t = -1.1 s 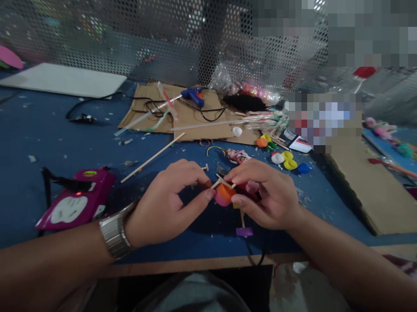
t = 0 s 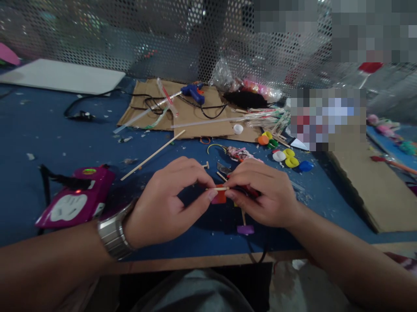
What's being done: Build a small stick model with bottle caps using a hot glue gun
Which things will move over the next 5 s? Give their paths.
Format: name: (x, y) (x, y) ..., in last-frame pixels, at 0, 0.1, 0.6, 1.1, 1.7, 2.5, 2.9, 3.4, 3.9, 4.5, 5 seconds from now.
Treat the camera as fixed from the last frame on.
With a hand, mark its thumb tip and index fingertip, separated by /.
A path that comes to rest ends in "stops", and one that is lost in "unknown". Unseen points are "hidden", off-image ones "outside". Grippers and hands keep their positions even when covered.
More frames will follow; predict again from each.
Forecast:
orange and pink bottle cap wheel with stick frame: (220, 196) (218, 196) (219, 196) (220, 197) (220, 199) (219, 204) (219, 204) (219, 205) (220, 205) (223, 201) (231, 190)
short wooden stick: (222, 189) (221, 189) (222, 189) (222, 191) (222, 193) (220, 195) (221, 194) (221, 193) (222, 192) (222, 188) (231, 170)
left hand: (213, 189)/(214, 193) (213, 188)/(213, 193) (213, 188)/(213, 193) (215, 191)/(215, 195) (217, 193)/(215, 198) (218, 195)/(214, 201) (217, 194)/(214, 201) (216, 193)/(215, 200) (218, 192)/(214, 199) (216, 186)/(216, 194) (217, 196)/(218, 177)
right hand: (225, 192)/(225, 193) (223, 193)/(226, 192) (224, 193)/(226, 192) (225, 196)/(225, 194) (225, 195)/(225, 198) (227, 197)/(226, 202) (228, 196)/(224, 200) (228, 194)/(225, 199) (227, 192)/(226, 197) (229, 187)/(227, 192) (240, 170)/(239, 181)

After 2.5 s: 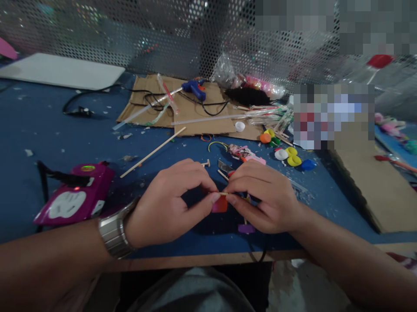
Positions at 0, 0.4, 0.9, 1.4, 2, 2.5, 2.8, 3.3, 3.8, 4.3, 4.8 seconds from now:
orange and pink bottle cap wheel with stick frame: (220, 203) (220, 203) (221, 204) (221, 204) (224, 200) (233, 188) (232, 191) (233, 196) (224, 198) (218, 196) (220, 197)
short wooden stick: (222, 193) (222, 192) (222, 192) (223, 191) (223, 186) (232, 168) (231, 170) (230, 171) (229, 169) (228, 170) (227, 172)
left hand: (219, 193)/(215, 200) (218, 192)/(215, 200) (217, 191)/(216, 199) (219, 190)/(215, 198) (217, 184)/(217, 192) (218, 194)/(219, 175) (219, 193)/(220, 176) (219, 196)/(225, 179) (214, 197)/(220, 190) (202, 197)/(217, 194) (201, 190)/(215, 182)
right hand: (228, 196)/(227, 200) (229, 194)/(226, 199) (230, 193)/(226, 198) (229, 190)/(227, 195) (230, 186)/(228, 191) (242, 168)/(241, 179) (240, 170)/(240, 183) (240, 172)/(240, 185) (238, 171)/(237, 179) (236, 172)/(235, 177) (235, 174)/(234, 179)

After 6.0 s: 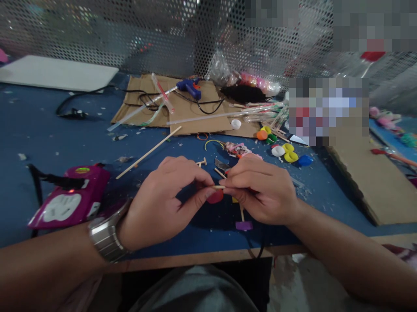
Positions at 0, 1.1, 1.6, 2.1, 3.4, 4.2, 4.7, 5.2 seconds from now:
short wooden stick: (218, 187) (220, 189) (220, 192) (221, 194) (220, 194) (220, 191) (221, 194) (222, 199)
left hand: (211, 185)/(210, 191) (215, 191)/(211, 198) (215, 193)/(211, 200) (215, 194)/(212, 204) (211, 194)/(209, 205) (214, 193)/(212, 200) (214, 194)/(209, 202) (214, 197)/(211, 205)
right hand: (223, 189)/(223, 191) (229, 188)/(228, 193) (228, 192)/(232, 196) (230, 194)/(234, 200) (239, 182)/(246, 187) (229, 187)/(239, 186) (226, 201)/(233, 201) (226, 203)/(232, 206)

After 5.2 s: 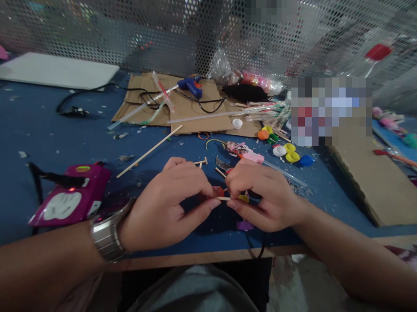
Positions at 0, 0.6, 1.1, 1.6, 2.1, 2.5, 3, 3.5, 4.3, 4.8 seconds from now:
right hand: (228, 203)/(234, 206) (225, 209)/(235, 206) (223, 206)/(233, 206) (223, 204)/(236, 204) (227, 202)/(238, 202) (225, 196)/(236, 200) (226, 197)/(237, 200) (221, 211)/(233, 197) (229, 203)/(234, 202) (229, 203)/(236, 205)

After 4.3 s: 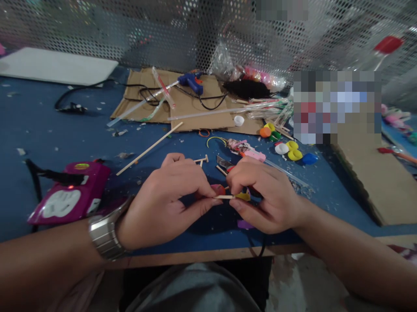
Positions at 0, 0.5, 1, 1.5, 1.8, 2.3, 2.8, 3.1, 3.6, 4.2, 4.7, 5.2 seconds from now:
left hand: (219, 196)/(209, 204) (218, 195)/(209, 204) (218, 194)/(208, 204) (218, 192)/(208, 201) (220, 193)/(217, 197) (219, 193)/(217, 199) (218, 195)/(212, 203) (219, 196)/(211, 204) (219, 197)/(211, 205) (214, 191)/(217, 197) (210, 188)/(219, 197) (206, 189)/(215, 196)
right hand: (231, 201)/(235, 201) (230, 202)/(237, 204) (230, 198)/(236, 205) (235, 197)/(244, 200) (238, 174)/(234, 176) (239, 177)/(235, 178) (230, 192)/(234, 197) (230, 192)/(234, 197) (227, 198)/(233, 197) (221, 206)/(225, 199) (223, 198)/(225, 201) (222, 195)/(225, 198)

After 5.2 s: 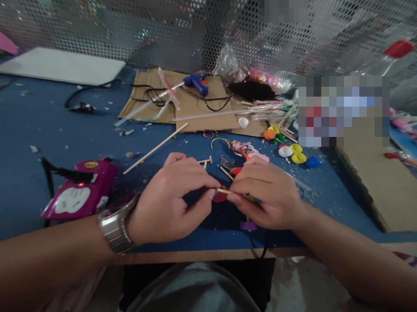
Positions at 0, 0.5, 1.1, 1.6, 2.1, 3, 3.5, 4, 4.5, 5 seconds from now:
short wooden stick: (223, 192) (220, 196) (219, 198) (220, 199) stops
left hand: (211, 190)/(219, 197) (207, 195)/(212, 203) (207, 194)/(207, 208) (206, 197)/(207, 212) (207, 199)/(206, 212) (207, 201)/(206, 213) (208, 203)/(205, 215) (206, 204)/(207, 215) (206, 203)/(205, 215) (207, 200)/(207, 212)
right hand: (226, 196)/(229, 199) (220, 202)/(225, 203) (218, 203)/(222, 203) (226, 201)/(228, 204) (222, 206)/(224, 206) stops

